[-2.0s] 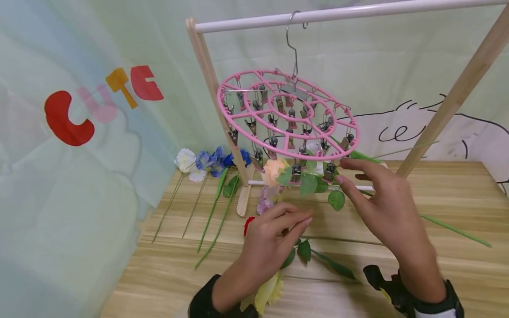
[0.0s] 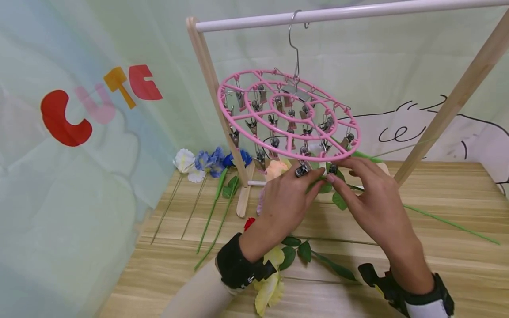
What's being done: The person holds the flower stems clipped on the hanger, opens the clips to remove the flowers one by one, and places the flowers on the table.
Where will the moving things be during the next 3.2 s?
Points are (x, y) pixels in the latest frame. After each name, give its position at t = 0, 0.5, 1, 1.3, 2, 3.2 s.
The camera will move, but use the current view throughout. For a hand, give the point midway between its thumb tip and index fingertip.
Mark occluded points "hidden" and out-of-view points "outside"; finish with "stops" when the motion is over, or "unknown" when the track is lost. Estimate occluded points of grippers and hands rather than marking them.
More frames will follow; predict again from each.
peach rose with leafy stem: (323, 180) (323, 184) (324, 189) (324, 193) (329, 197) (335, 211)
left hand: (315, 176) (311, 183) (312, 186) (311, 191) (308, 199) (316, 212)
right hand: (320, 170) (318, 174) (318, 177) (322, 175) (323, 172) (331, 216)

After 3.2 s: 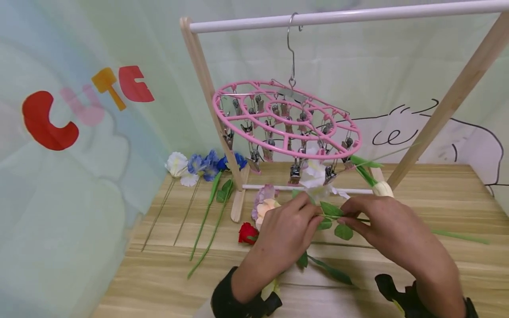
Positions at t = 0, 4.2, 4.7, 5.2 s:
peach rose with leafy stem: (332, 215) hidden hidden (465, 151)
left hand: (313, 216) (301, 206) stops

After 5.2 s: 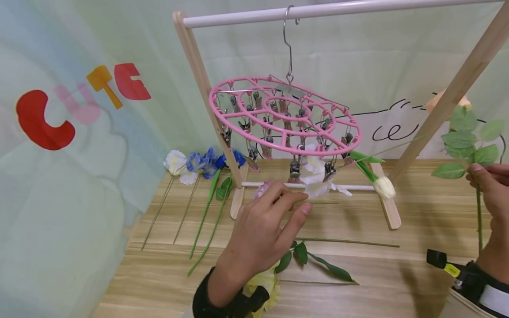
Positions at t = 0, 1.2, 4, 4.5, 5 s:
peach rose with leafy stem: (467, 146) (432, 171) (407, 191) stops
right hand: (466, 166) (432, 187) (406, 204) (413, 203) unknown

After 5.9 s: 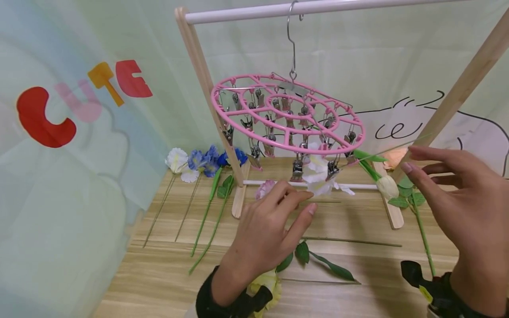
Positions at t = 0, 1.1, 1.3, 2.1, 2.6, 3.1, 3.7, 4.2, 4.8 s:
white flower with thin stem: (319, 174) (319, 174) (319, 174) (319, 174) (319, 174) (281, 178) (275, 180) stops
left hand: (304, 202) (304, 203) (304, 204) (306, 204) (310, 205) (299, 199) (297, 200) stops
right hand: (396, 158) (342, 156) (339, 156) (325, 168) (311, 182) (303, 191) (303, 193) (302, 192) (299, 191)

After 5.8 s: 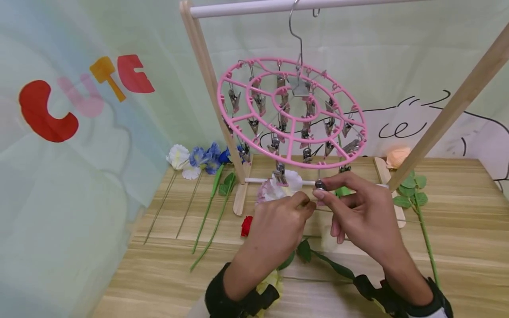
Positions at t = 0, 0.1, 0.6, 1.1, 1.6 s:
left hand: (298, 207) (297, 209) (302, 211) (306, 213) (310, 213)
right hand: (307, 190) (309, 189) (310, 183) (314, 185) (320, 209)

